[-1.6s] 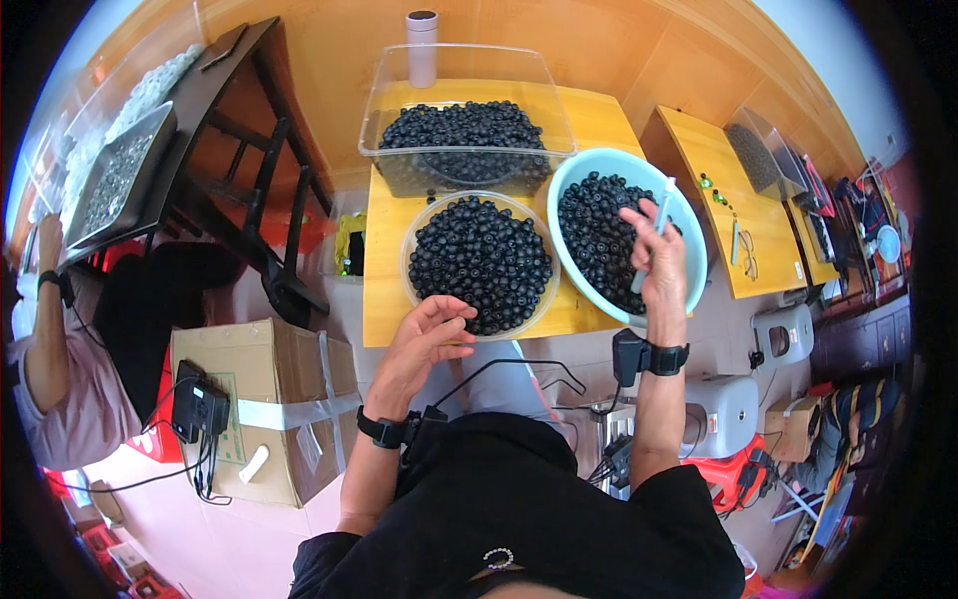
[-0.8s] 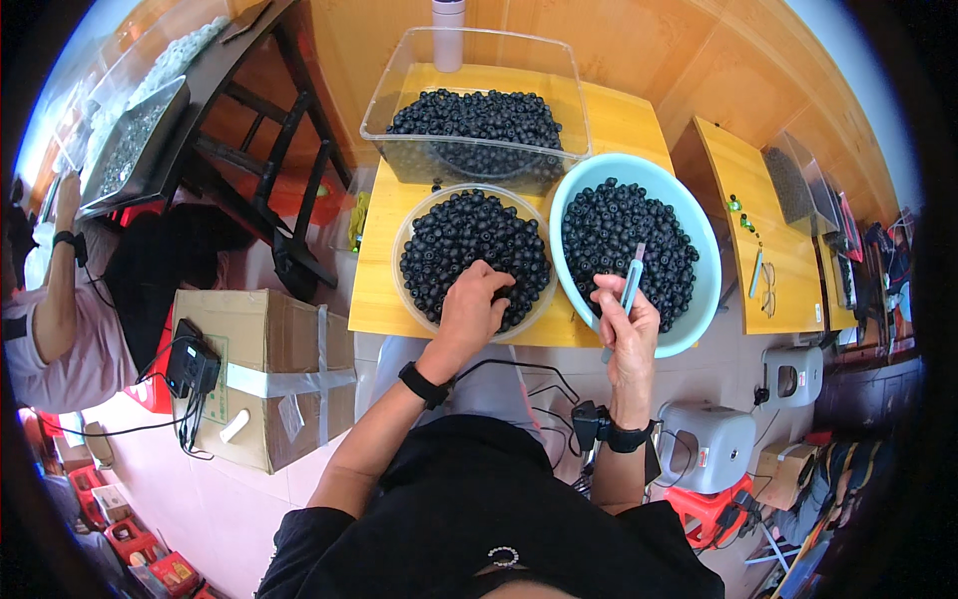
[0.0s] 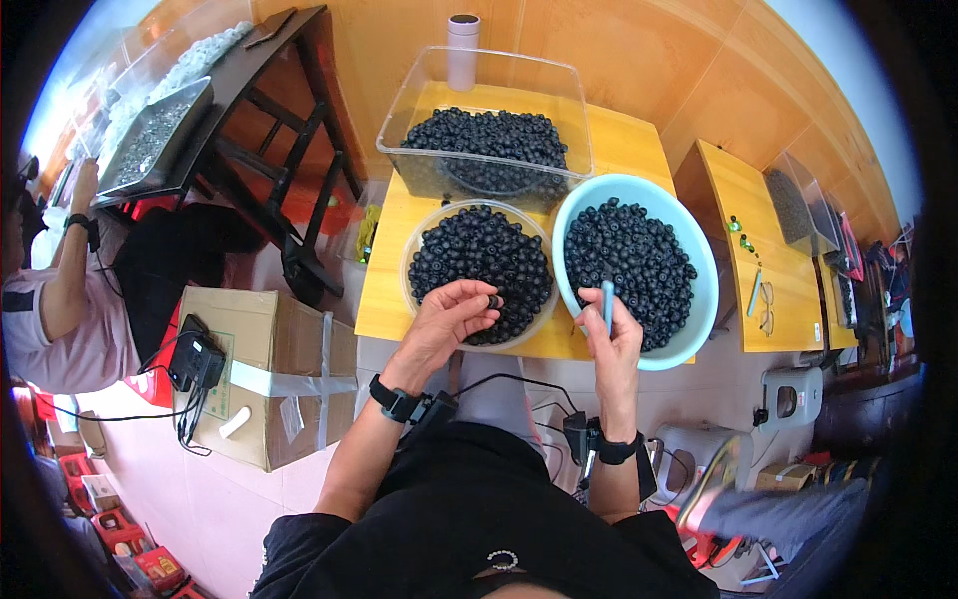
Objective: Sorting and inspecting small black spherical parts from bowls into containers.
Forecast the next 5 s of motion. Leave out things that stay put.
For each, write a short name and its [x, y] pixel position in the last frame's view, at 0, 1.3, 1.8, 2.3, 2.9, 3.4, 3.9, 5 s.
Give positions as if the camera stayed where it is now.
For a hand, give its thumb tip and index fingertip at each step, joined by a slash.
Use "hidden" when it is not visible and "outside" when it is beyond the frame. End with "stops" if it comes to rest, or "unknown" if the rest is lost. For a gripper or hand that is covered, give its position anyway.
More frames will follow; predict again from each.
light blue utility knife: [608, 307] [506, 289] [469, 334] [503, 312] [469, 339] [493, 338] [638, 293] [636, 308]
small black bead: [494, 302] [447, 328] [450, 316] [452, 337] [449, 325] [459, 346] hidden hidden
left hand: [483, 297]/[490, 287] [431, 319]/[447, 310] [433, 314]/[440, 300] [435, 332]/[446, 323] [430, 322]/[442, 311] [447, 341]/[455, 323] [446, 324]/[450, 310] [489, 317]/[492, 304]
right hand: [587, 311]/[583, 298] [511, 301]/[511, 280] [480, 345]/[476, 316] [506, 324]/[506, 301] [480, 348]/[474, 320] [479, 351]/[481, 324] [618, 295]/[637, 271] [622, 315]/[634, 303]

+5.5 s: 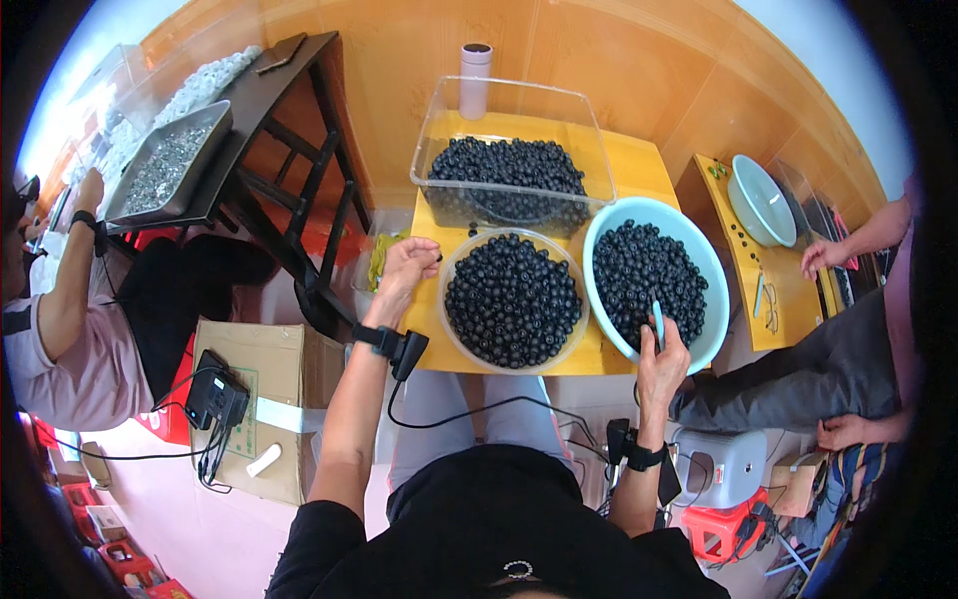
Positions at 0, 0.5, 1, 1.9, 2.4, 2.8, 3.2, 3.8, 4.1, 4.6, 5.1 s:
light blue utility knife: [659, 322] [655, 330] [653, 322] [651, 322] [539, 359] [529, 364] [528, 361] [529, 367] [526, 366] [518, 365] [565, 356]
small black bead: hidden hidden hidden [490, 314] [506, 344] [510, 349] [509, 349] [510, 351] [509, 353] [499, 353] [508, 366]
left hand: [436, 252]/[435, 248] [457, 246]/[457, 237] [443, 283]/[440, 271] [484, 304]/[490, 300] [490, 344]/[503, 328] [494, 349]/[506, 335] [493, 349]/[502, 337] [495, 351]/[503, 339] [493, 354]/[500, 340] [483, 355]/[493, 344] [496, 365]/[501, 351]
right hand: [650, 330]/[658, 321] [647, 335]/[655, 327] [648, 329]/[654, 320] [644, 330]/[651, 324] [543, 369]/[546, 348] [534, 374]/[536, 349] [537, 369]/[537, 347] [538, 379]/[538, 353] [534, 378]/[536, 353] [528, 375]/[529, 352] [551, 366]/[555, 344]

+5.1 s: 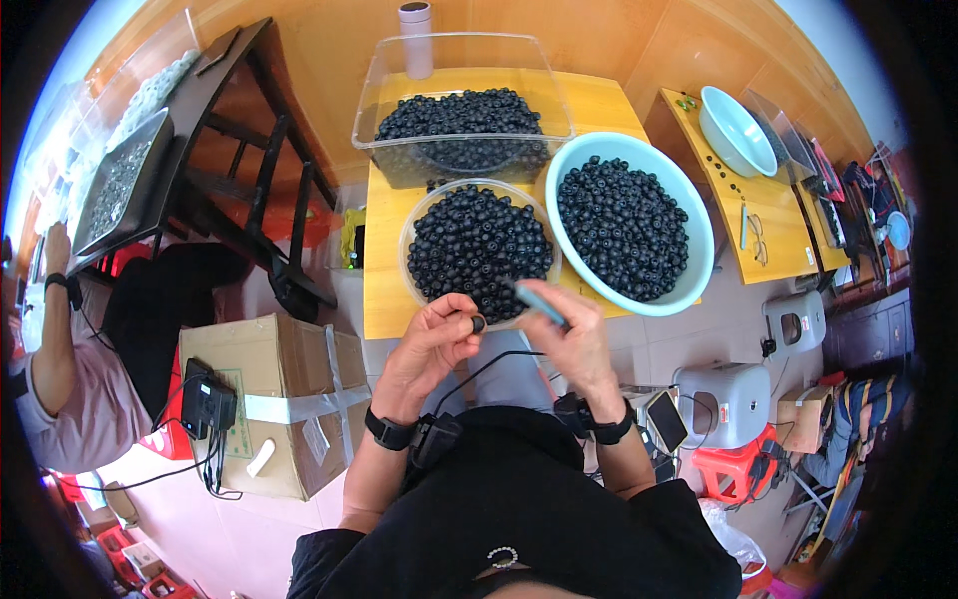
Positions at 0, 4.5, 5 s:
light blue utility knife: [537, 304] [660, 271] [661, 271]
right hand: [523, 316]/[525, 292] [650, 283]/[661, 271] [649, 282]/[661, 271]

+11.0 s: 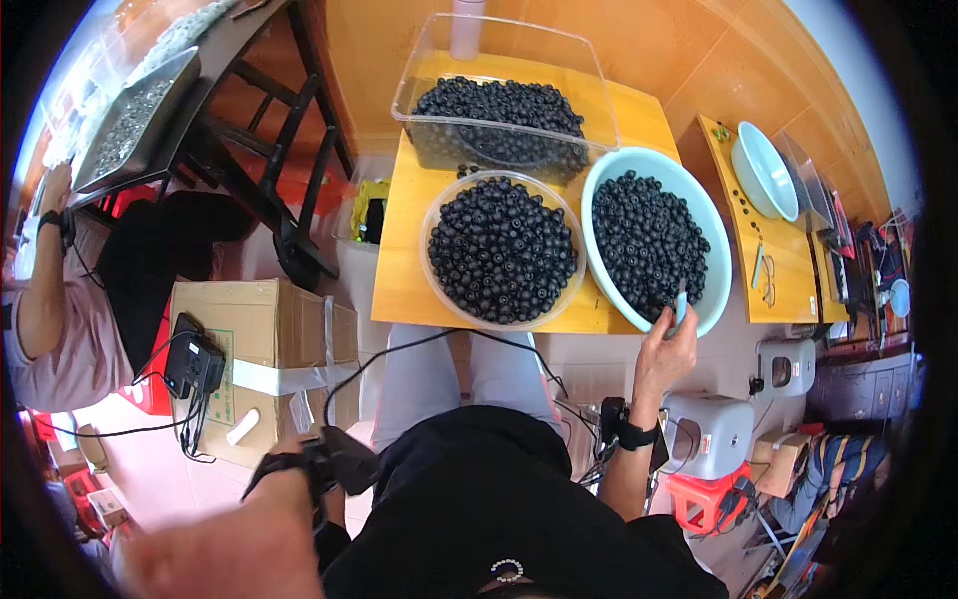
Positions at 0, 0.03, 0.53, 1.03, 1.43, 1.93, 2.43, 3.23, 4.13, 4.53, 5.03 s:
light blue utility knife: [681, 305] [681, 305] [675, 306] [674, 301] [535, 322] [514, 320] [513, 318] [553, 299] [527, 328] [673, 269] [650, 285]
small black bead: hidden hidden hidden [479, 267] [489, 296] [492, 299] [493, 301] [482, 305] hidden hidden hidden
right hand: [669, 308]/[681, 301] [669, 308]/[680, 300] [666, 310]/[677, 303] [664, 308]/[678, 300] [532, 332]/[535, 304] [514, 333]/[517, 302] [515, 333]/[519, 301] [542, 306]/[545, 285] [503, 346]/[504, 330] [657, 270]/[666, 255] [638, 288]/[643, 282]

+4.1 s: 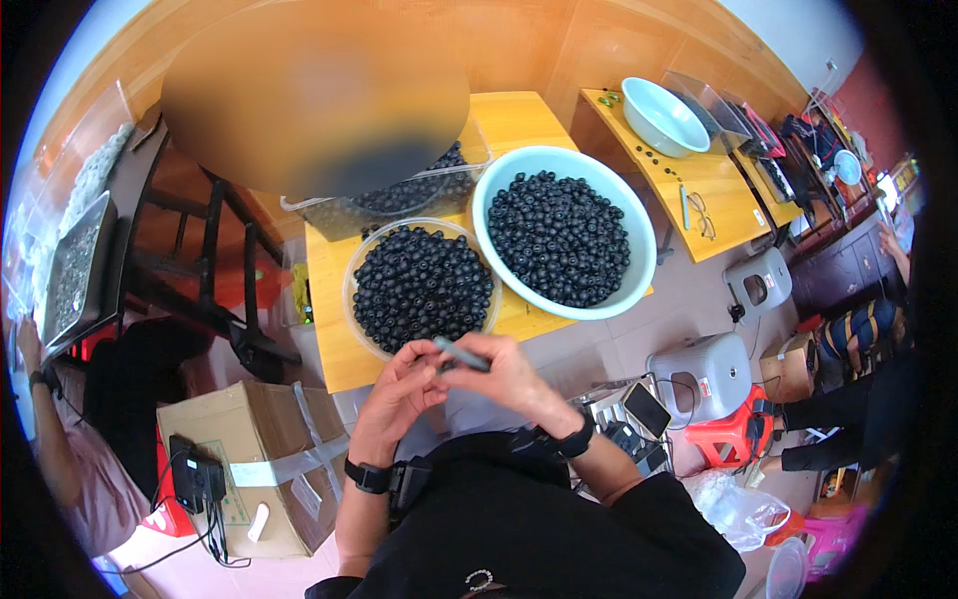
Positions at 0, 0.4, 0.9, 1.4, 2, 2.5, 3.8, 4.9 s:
light blue utility knife: [463, 355] [587, 250] [570, 273] [569, 272] [501, 334] [461, 358] [480, 336] [513, 295]
small black bead: hidden hidden hidden [426, 305] [439, 339] [435, 346] [438, 359] hidden
left hand: [428, 366]/[434, 349] [382, 344]/[383, 332] [421, 314]/[419, 296] [427, 313]/[420, 304] [428, 347]/[433, 328] [423, 350]/[429, 337] [426, 359]/[429, 349] [412, 364]/[419, 354]
right hand: [446, 378]/[443, 363] [571, 257]/[576, 239] [560, 280]/[563, 272] [564, 278]/[566, 273] [499, 341]/[494, 325] [466, 365]/[460, 346] [473, 347]/[469, 328] [495, 312]/[500, 291]

